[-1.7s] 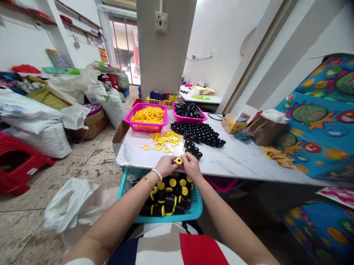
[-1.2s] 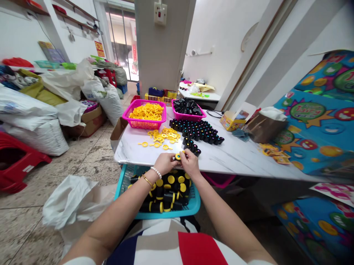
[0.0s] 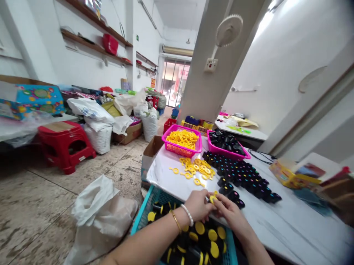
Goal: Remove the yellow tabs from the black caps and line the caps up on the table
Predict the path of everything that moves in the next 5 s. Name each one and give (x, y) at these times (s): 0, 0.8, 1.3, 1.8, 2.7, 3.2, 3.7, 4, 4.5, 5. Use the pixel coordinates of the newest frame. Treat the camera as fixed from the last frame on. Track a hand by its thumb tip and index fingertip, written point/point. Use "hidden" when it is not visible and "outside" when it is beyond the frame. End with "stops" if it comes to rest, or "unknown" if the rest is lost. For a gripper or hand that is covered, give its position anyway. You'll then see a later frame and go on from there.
black cylindrical cap: (209, 200) hidden hidden (205, 199) (203, 231) hidden hidden hidden hidden hidden
yellow ring tab: (213, 198) (211, 195) (211, 191) (209, 198) (205, 224) hidden hidden hidden hidden hidden
black cylindrical cap: hidden hidden hidden hidden (242, 206) (242, 206) (242, 206) (242, 206) (238, 204) (206, 196)
yellow ring tab: hidden hidden hidden hidden (179, 171) (180, 174) (193, 191) (210, 242) (248, 210) (231, 205)
left hand: (216, 206)/(215, 200) (215, 203)/(209, 196) (214, 199)/(207, 195) (208, 204)/(207, 202) (180, 172)/(179, 169) (179, 173)/(180, 169) (190, 188)/(192, 193) (209, 238)/(213, 243) (236, 212)/(232, 200) (209, 201)/(208, 196)

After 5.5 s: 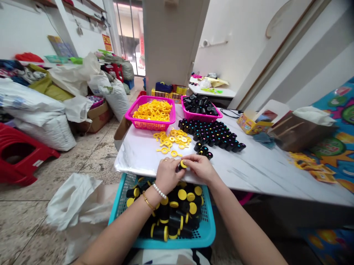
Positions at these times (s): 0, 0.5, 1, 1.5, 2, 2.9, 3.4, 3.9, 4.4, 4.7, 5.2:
black cylindrical cap: hidden hidden hidden hidden hidden (203, 154) (199, 153) (187, 165) (183, 165) (183, 167) (186, 170)
yellow ring tab: hidden hidden hidden hidden (173, 155) (178, 154) (209, 173) (190, 169) (188, 162) stops
left hand: (183, 170)/(183, 165) (184, 170)/(181, 166) (183, 170)/(181, 167) (183, 159)/(183, 163) (183, 157)/(183, 163) (173, 158)/(174, 159) (202, 157)/(197, 151) (187, 170)/(187, 163) (188, 170)/(186, 169) (187, 170)/(184, 169) (188, 165)/(186, 169)
right hand: (183, 161)/(181, 159) (182, 159)/(183, 161) (182, 159)/(185, 162) (183, 158)/(184, 162) (184, 162)/(184, 160) (187, 170)/(183, 162) (210, 171)/(210, 171) (192, 165)/(192, 166) (186, 158)/(191, 163) stops

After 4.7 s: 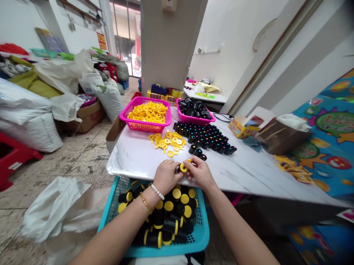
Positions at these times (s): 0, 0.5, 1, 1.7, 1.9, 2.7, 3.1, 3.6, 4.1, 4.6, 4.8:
black cylindrical cap: (179, 169) (182, 172) (182, 172) (180, 170) (180, 173) (181, 171) (144, 194) hidden hidden hidden hidden
yellow ring tab: (184, 167) (184, 166) (183, 166) (185, 167) (186, 169) (184, 167) (147, 184) hidden hidden hidden hidden
black cylindrical cap: (203, 158) (203, 158) (203, 158) (203, 158) (203, 158) (203, 158) (203, 158) (203, 158) (202, 158) (178, 170) (179, 171)
yellow ring tab: (170, 154) (170, 154) (170, 154) (170, 154) (170, 154) (170, 154) (170, 154) (175, 166) (211, 160) (186, 170) (188, 170)
left hand: (183, 172)/(180, 170) (184, 166)/(182, 171) (184, 163)/(182, 166) (186, 171)/(184, 168) (186, 173)/(186, 170) (188, 173)/(182, 171) (150, 191)/(151, 183) (174, 172)/(172, 168) (203, 162)/(198, 157) (184, 175)/(177, 170) (186, 176)/(177, 171)
right hand: (183, 161)/(186, 165) (182, 161)/(187, 164) (184, 163)/(185, 165) (191, 161)/(187, 164) (187, 162)/(187, 166) (181, 167)/(183, 167) (181, 178)/(177, 176) (174, 182)/(175, 170) (212, 158)/(212, 161) (189, 169)/(185, 161) (187, 167)/(182, 163)

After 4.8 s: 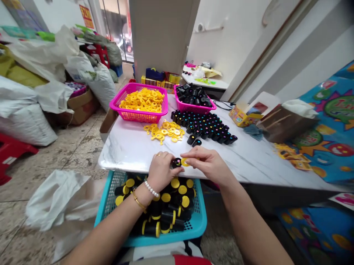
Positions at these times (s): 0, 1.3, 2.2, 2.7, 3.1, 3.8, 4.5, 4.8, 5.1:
black cylindrical cap: (176, 163) (176, 164) (177, 168) (155, 193) hidden hidden hidden hidden hidden
yellow ring tab: (185, 162) (179, 162) (181, 168) (154, 188) hidden hidden hidden hidden hidden
black cylindrical cap: (191, 139) (191, 139) (191, 139) (191, 139) (191, 139) (191, 139) (184, 144) (167, 159) (164, 159)
yellow ring tab: hidden hidden hidden hidden (159, 141) (180, 151) (186, 172) (186, 159) (170, 160)
left hand: (184, 168)/(175, 162) (182, 157)/(178, 162) (185, 168)/(181, 167) (164, 188)/(161, 174) (157, 143)/(158, 139) (175, 143)/(177, 144) (185, 148)/(185, 143) (169, 164)/(168, 156) (170, 162)/(170, 156)
right hand: (184, 160)/(179, 156) (182, 158)/(180, 156) (179, 159)/(179, 160) (180, 167)/(178, 171) (162, 148)/(162, 141) (182, 156)/(185, 155) (188, 176)/(184, 173) (187, 158)/(184, 156) (172, 155)/(168, 155)

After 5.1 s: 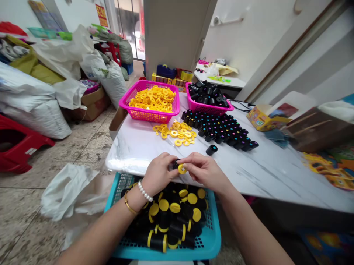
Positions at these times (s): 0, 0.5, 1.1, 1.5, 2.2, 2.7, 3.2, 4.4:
black cylindrical cap: (174, 166) (175, 165) (175, 165) (178, 170) (181, 171) (177, 171) (180, 196) hidden
yellow ring tab: (182, 169) (179, 163) (180, 164) (181, 166) (182, 164) (180, 168) (182, 189) hidden
left hand: (180, 170)/(180, 162) (181, 172)/(180, 165) (181, 172)/(175, 168) (181, 159)/(178, 169) (179, 159)/(177, 168) (182, 175)/(180, 171) (171, 188)/(177, 193) (204, 167)/(199, 170)
right hand: (185, 163)/(180, 162) (179, 158)/(180, 161) (180, 157)/(184, 163) (182, 157)/(185, 165) (180, 163)/(182, 162) (181, 161)/(183, 164) (183, 181)/(179, 181) (205, 172)/(198, 161)

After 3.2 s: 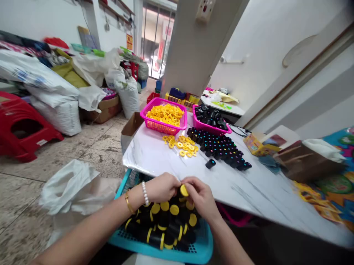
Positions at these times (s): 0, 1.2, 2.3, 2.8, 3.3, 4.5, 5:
black cylindrical cap: (210, 163) (210, 163) (183, 171) (183, 172) (185, 171) (186, 173) (188, 176)
yellow ring tab: hidden (203, 174) (193, 175) (187, 170) (188, 167) (188, 170) (189, 173)
left hand: (175, 188)/(180, 193) (204, 173)/(200, 176) (187, 176)/(188, 170) (189, 177)/(185, 173) (187, 163)/(185, 171) (192, 179)/(185, 172) (194, 180)/(185, 171)
right hand: (186, 182)/(182, 183) (205, 177)/(200, 169) (195, 173)/(193, 168) (187, 165)/(190, 168) (188, 165)/(191, 169) (185, 171)/(188, 169) (186, 169)/(188, 170)

